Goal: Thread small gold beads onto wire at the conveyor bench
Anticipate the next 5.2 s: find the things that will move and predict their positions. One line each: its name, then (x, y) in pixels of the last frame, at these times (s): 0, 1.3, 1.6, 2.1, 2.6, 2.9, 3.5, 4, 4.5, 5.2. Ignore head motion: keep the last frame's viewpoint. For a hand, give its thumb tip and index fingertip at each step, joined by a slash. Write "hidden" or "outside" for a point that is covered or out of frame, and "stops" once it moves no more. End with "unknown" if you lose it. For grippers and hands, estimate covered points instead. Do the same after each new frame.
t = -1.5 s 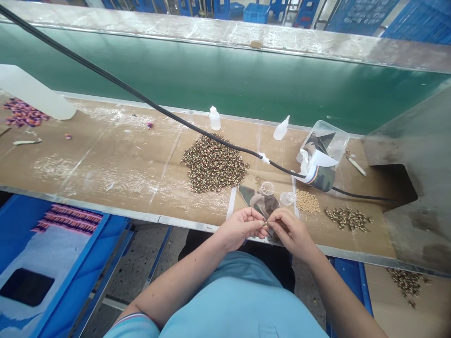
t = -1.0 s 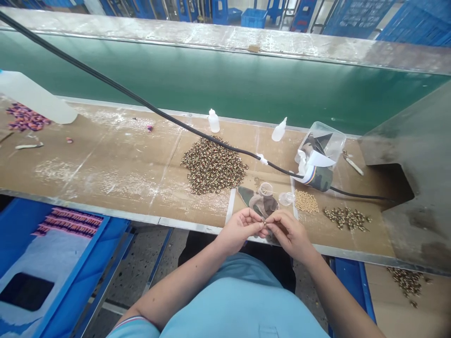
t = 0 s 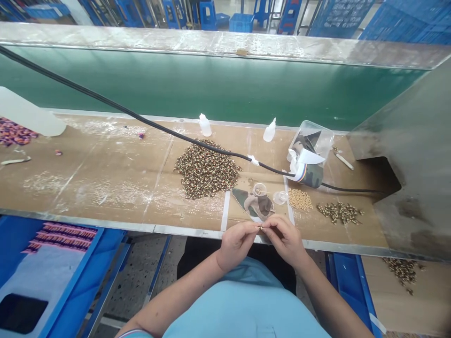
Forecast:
thin wire pick: (262, 227) (305, 209) (305, 208) (284, 215) (268, 219) (267, 220) (267, 221) (268, 223) (265, 226) (276, 212)
gold bell-shaped bead: (259, 227) (260, 227) (261, 227) (271, 220) (265, 220) (265, 221) (264, 222) (265, 223) hidden hidden
left hand: (255, 233)/(259, 233) (262, 230)/(260, 229) (264, 230)/(262, 229) (273, 223)/(271, 221) (269, 219)/(267, 222) (266, 221)/(265, 226) (264, 223)/(268, 228) (261, 226)/(268, 230) (261, 226)/(266, 231) (214, 200)/(219, 198)
right hand: (266, 227)/(264, 229) (310, 210)/(306, 213) (308, 209)/(304, 211) (289, 216)/(286, 219) (272, 223)/(267, 222) (271, 224)/(267, 224) (272, 224)/(268, 226) (270, 226)/(267, 227) (269, 227)/(266, 226) (283, 214)/(281, 217)

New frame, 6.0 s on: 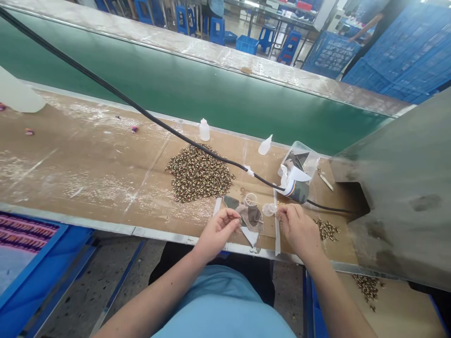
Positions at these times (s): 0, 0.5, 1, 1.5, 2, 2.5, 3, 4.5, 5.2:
thin wire pick: (277, 210) (275, 208) (273, 207) (273, 207) (272, 207) (274, 212) (252, 229) stops
gold bell-shaped bead: (239, 220) (242, 224) (244, 224) (244, 225) (243, 226) (245, 226) (248, 229) stops
left hand: (239, 219)/(237, 219) (247, 225)/(242, 225) (247, 225)/(243, 226) (246, 225)/(243, 225) (247, 225)/(242, 226) (249, 227)/(243, 226) (250, 229)/(245, 228) stops
right hand: (281, 211)/(280, 214) (278, 209)/(277, 211) (278, 207)/(277, 212) (278, 207)/(276, 212) (277, 208)/(275, 211) (278, 213)/(276, 217) (257, 229)/(254, 234) stops

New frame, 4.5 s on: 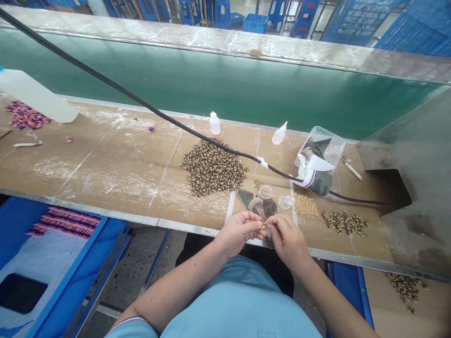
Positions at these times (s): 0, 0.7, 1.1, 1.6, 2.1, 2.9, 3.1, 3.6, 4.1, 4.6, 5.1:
gold bell-shaped bead: (263, 224) (263, 225) (265, 226) (264, 228) (264, 230) (251, 225) (242, 216) (287, 197) (324, 173) (326, 169) (319, 172)
left hand: (267, 224)/(260, 222) (267, 224)/(260, 221) (268, 225)/(261, 222) (264, 229)/(263, 228) (262, 230)/(262, 231) (249, 228)/(250, 227) (241, 220)/(241, 219) (278, 203)/(291, 206) (316, 174)/(326, 177) (316, 173)/(328, 174) (314, 170)/(321, 173)
right hand: (272, 224)/(267, 226) (272, 225)/(268, 227) (272, 225)/(268, 228) (270, 229)/(268, 229) (271, 232)/(268, 233) (265, 228)/(260, 226) (271, 219)/(266, 218) (333, 172)/(326, 161) (341, 172)/(333, 168) (343, 171)/(326, 167) (341, 174)/(331, 169)

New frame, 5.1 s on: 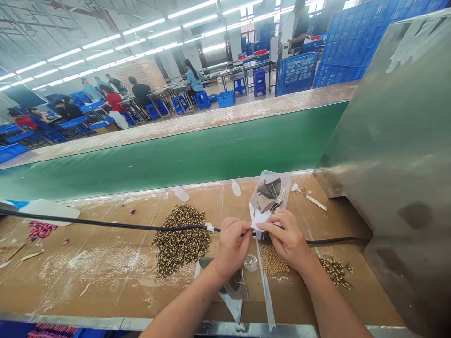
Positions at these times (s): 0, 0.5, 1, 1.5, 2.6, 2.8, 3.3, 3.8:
small heap of dark gold beads: (335, 271) (335, 271) (335, 271) (335, 271) (335, 271) (335, 271) (335, 271) (305, 262)
gold bell-shaped bead: (252, 230) (255, 230) (243, 245) (209, 288) (249, 314) (306, 296) hidden hidden
left hand: (248, 229)/(253, 231) (251, 231)/(256, 234) (239, 247)/(240, 248) (208, 296)/(210, 282) outside/(236, 317) outside/(248, 334) outside outside
right hand: (273, 226)/(258, 227) (273, 223)/(259, 226) (279, 220)/(272, 211) (265, 225)/(270, 206) (258, 318)/(256, 315) (306, 304)/(305, 298) (327, 283)/(337, 263) (291, 266)/(294, 257)

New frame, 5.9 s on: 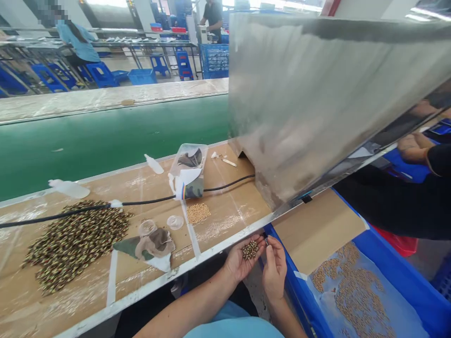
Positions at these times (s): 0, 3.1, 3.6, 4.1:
left hand: (253, 238)/(258, 235) (133, 290)/(146, 281) (70, 271)/(73, 263) (44, 273)/(49, 272)

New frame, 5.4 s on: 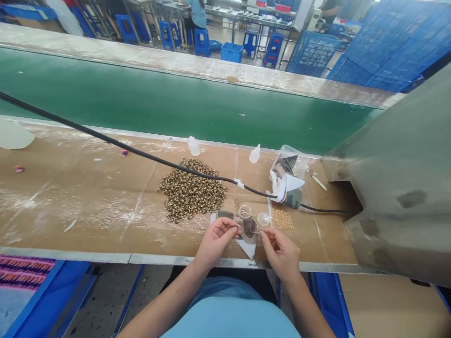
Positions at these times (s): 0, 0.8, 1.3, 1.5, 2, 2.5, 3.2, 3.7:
thin wire pick: (259, 233) (287, 231) (285, 230) (286, 230) (261, 241) (260, 244) (258, 241) (257, 241)
gold bell-shaped bead: (237, 227) (239, 228) (242, 231) (244, 234) (260, 243) (258, 244) (255, 242) (254, 242)
left hand: (239, 227)/(236, 227) (239, 228)/(236, 227) (244, 233)/(241, 231) (244, 233)/(242, 234) (266, 245)/(264, 246) (262, 246)/(259, 248) (260, 243)/(256, 246) (257, 242)/(254, 248)
right hand: (264, 234)/(262, 232) (290, 232)/(287, 233) (289, 232)/(286, 232) (288, 231)/(286, 234) (263, 244)/(261, 247) (263, 248)/(259, 245) (262, 245)/(256, 244) (260, 243)/(256, 246)

